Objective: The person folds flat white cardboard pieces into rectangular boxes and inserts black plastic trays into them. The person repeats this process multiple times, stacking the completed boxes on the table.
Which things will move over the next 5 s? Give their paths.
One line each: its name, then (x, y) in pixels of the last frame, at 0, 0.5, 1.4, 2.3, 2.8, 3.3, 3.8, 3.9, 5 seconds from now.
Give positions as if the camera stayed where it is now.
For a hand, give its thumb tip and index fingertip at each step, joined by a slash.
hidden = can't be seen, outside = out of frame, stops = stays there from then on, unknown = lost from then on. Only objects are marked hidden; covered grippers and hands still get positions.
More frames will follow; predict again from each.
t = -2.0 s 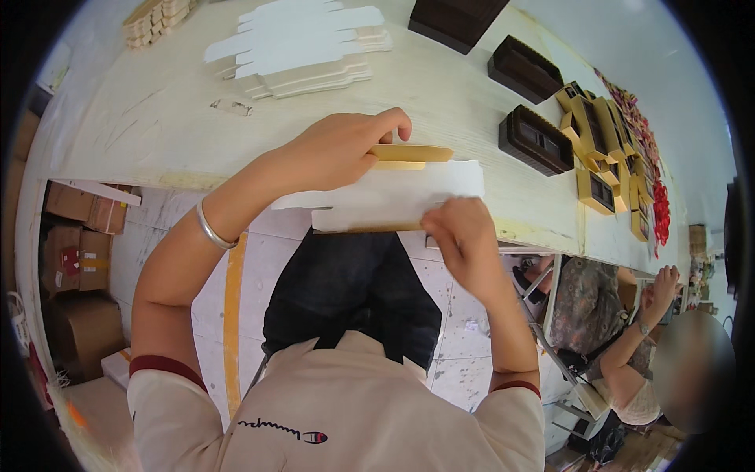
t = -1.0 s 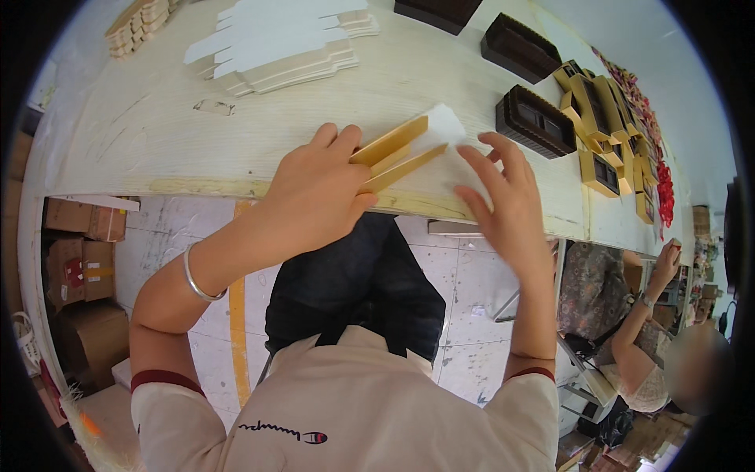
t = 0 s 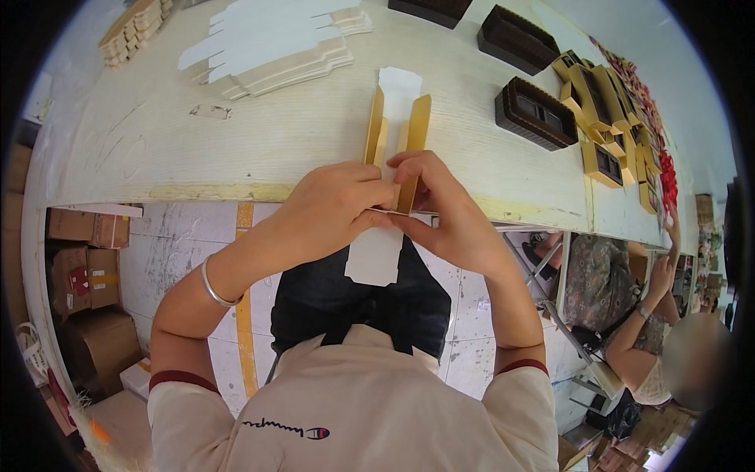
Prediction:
gold and white cardboard box: (389, 165) (389, 148) (393, 163) (367, 150) (374, 149) (372, 148) (378, 162) (379, 165) (408, 161)
left hand: (386, 221)/(377, 206) (387, 194)/(383, 172) (342, 201)/(354, 180) (369, 215)/(362, 202) (372, 210)/(373, 200) (373, 189)/(371, 159) (345, 209)/(337, 198) (344, 211)/(336, 193) (351, 192)/(359, 126)
right hand: (400, 230)/(401, 198) (399, 201)/(405, 188) (440, 162)/(440, 145) (391, 208)/(402, 195) (403, 224)/(388, 202) (382, 199)/(381, 185) (427, 179)/(410, 151) (440, 168)/(424, 143) (546, 137)/(552, 125)

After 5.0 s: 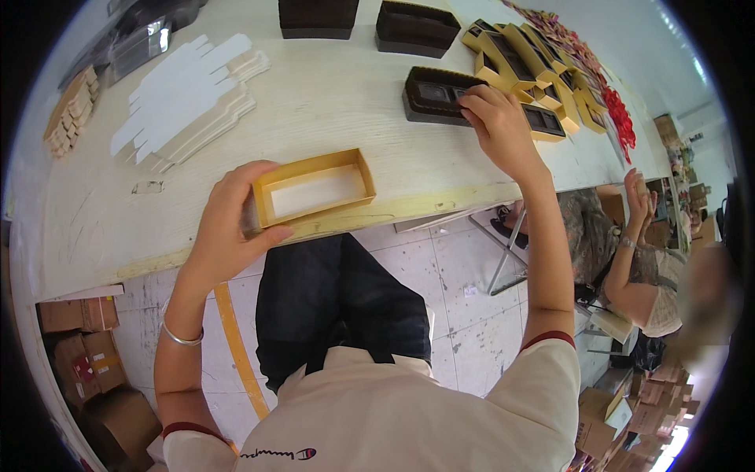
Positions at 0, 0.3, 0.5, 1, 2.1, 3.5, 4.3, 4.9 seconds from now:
gold and white cardboard box: (314, 189) (314, 189) (320, 190) (315, 221) (314, 198) (524, 128) stops
black plastic tray: (446, 92) (465, 68) (422, 112) (317, 200) (315, 193) (531, 123) stops
gold and white cardboard box: (179, 92) (179, 92) (179, 92) (179, 92) (179, 92) (178, 82) (285, 179) (290, 177)
left hand: (282, 229)/(271, 167) (292, 230)/(278, 165) (297, 230)/(290, 157) (295, 230)/(307, 163) (302, 219)/(310, 146) (171, 134)/(170, 119) (298, 232)/(297, 213) (285, 208)/(280, 189)
right hand: (463, 115)/(465, 101) (471, 98)/(484, 86) (466, 135)/(455, 84) (328, 170)/(323, 133) (330, 242)/(324, 205) (458, 120)/(459, 85) (342, 237)/(332, 207) (325, 203)/(312, 182)

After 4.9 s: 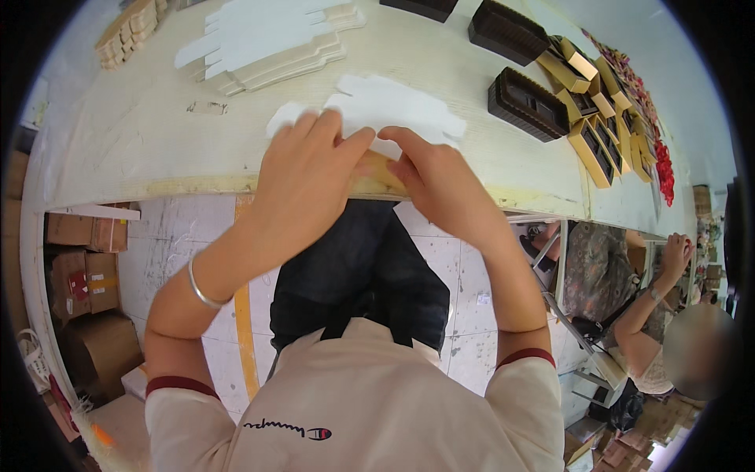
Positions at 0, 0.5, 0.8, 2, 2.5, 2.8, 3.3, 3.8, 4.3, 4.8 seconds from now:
gold and white cardboard box: (368, 132) (370, 189) (368, 177) (377, 165) (382, 155) (386, 149) (385, 134) (382, 139) (368, 162) (356, 145)
left hand: (357, 161)/(357, 141) (347, 148)/(370, 122) (353, 145)/(376, 121) (332, 221)/(362, 172) (378, 204)/(369, 189) (378, 200)/(370, 188) (379, 177)/(374, 160) (339, 184)/(340, 173) (340, 215)/(341, 199) (354, 208)/(346, 191)
right hand: (397, 168)/(387, 144) (431, 240)/(419, 209) (399, 203)/(401, 180) (393, 214)/(400, 199) (392, 217)/(387, 179) (393, 229)/(381, 191) (383, 195)/(387, 169) (415, 174)/(418, 160) (436, 189)/(414, 156) (377, 201)/(384, 186)

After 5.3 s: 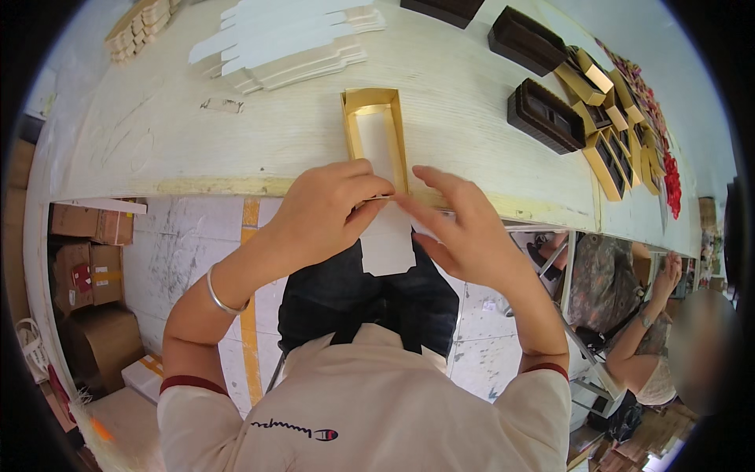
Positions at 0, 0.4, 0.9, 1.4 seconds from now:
left hand: (376, 202)/(384, 194) (379, 197)/(380, 165) (379, 184)/(379, 147) (375, 193)/(362, 190)
right hand: (428, 227)/(405, 203) (395, 193)/(412, 153) (402, 174)/(399, 144) (388, 198)/(386, 190)

